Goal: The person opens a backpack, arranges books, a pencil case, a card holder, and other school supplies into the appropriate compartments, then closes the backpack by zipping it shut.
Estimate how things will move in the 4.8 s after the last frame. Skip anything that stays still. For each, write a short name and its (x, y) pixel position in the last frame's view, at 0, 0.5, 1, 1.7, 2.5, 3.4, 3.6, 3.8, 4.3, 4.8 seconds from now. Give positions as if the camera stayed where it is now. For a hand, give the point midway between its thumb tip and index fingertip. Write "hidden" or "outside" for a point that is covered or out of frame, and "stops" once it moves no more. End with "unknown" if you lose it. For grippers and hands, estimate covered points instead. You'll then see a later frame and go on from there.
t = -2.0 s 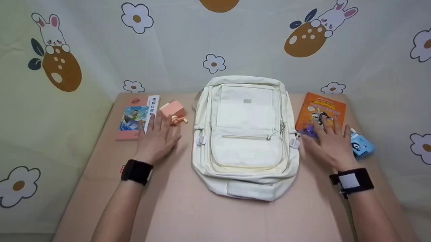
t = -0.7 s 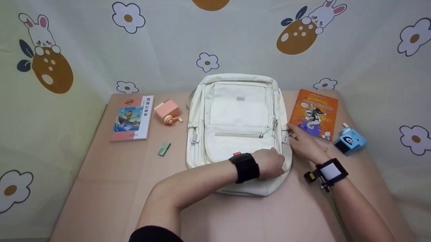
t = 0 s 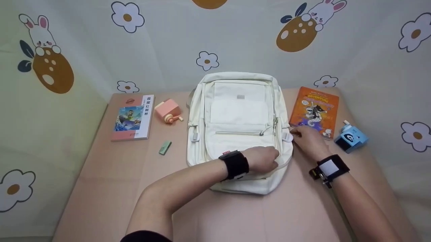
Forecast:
left hand: (271, 164) (272, 165) (280, 170) (276, 161) (274, 161) (273, 166) (273, 167) (274, 168) (263, 175) (259, 164)
right hand: (288, 136) (292, 141) (290, 142) (291, 142) (293, 152) (294, 157) (295, 163) (294, 168) stops

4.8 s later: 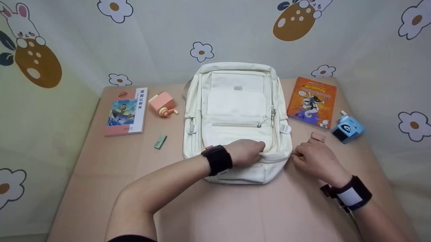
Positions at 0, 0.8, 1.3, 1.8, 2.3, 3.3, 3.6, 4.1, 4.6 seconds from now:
left hand: (256, 157) (248, 164) (238, 155) (238, 153) (230, 160) (222, 152) (222, 151) (216, 157) (208, 151)
right hand: (292, 161) (283, 169) (284, 171) (274, 168) (266, 168) (255, 164) (238, 163) (240, 162) (240, 167)

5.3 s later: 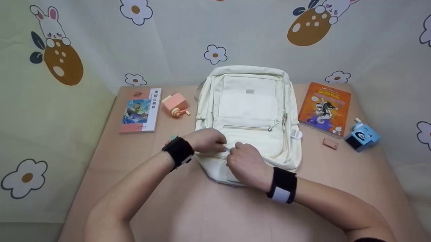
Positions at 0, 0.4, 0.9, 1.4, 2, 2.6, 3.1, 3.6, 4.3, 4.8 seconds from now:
left hand: (220, 151) (219, 152) (220, 155) (218, 176) (217, 174) (214, 170) (205, 169) (208, 173) (208, 169) (197, 163)
right hand: (230, 166) (247, 154) (253, 167) (251, 169) (249, 164) (252, 164) (251, 167) (228, 168) (227, 163) (227, 162)

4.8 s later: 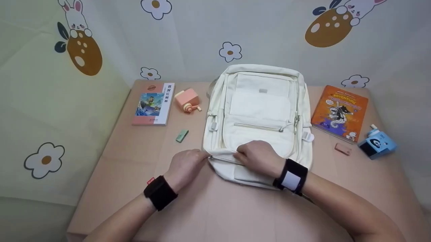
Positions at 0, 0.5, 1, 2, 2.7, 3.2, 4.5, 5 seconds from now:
left hand: (206, 159) (208, 164) (205, 162) (195, 147) (195, 148) (195, 140) (199, 121) (207, 126)
right hand: (236, 160) (230, 161) (226, 161) (225, 163) (218, 159) (220, 156) (220, 158) (220, 160)

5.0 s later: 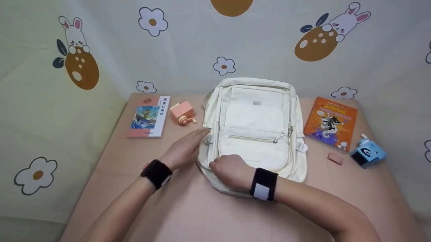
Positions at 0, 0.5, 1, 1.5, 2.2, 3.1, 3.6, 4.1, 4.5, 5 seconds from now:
left hand: (202, 138) (215, 170) (224, 171) (222, 164) (222, 151) (215, 136) (222, 131) (227, 133) (229, 129) (225, 125)
right hand: (216, 172) (243, 172) (274, 179) (279, 176) (283, 158) (289, 128) (286, 118) (282, 118) (281, 120) (299, 122)

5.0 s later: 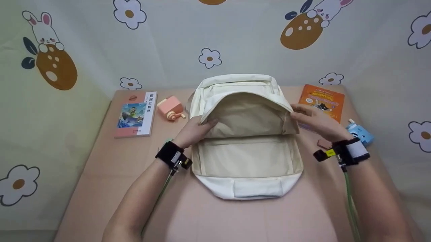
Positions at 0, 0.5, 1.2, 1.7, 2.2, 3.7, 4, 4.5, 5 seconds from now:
orange book: (321, 109) (321, 109) (315, 107) (309, 107) (309, 107) (334, 85) (293, 135) (253, 175) (252, 146)
right hand: (287, 111) (312, 117) (309, 115) (315, 116) (312, 117) (358, 97) (316, 131) (272, 164) (265, 141)

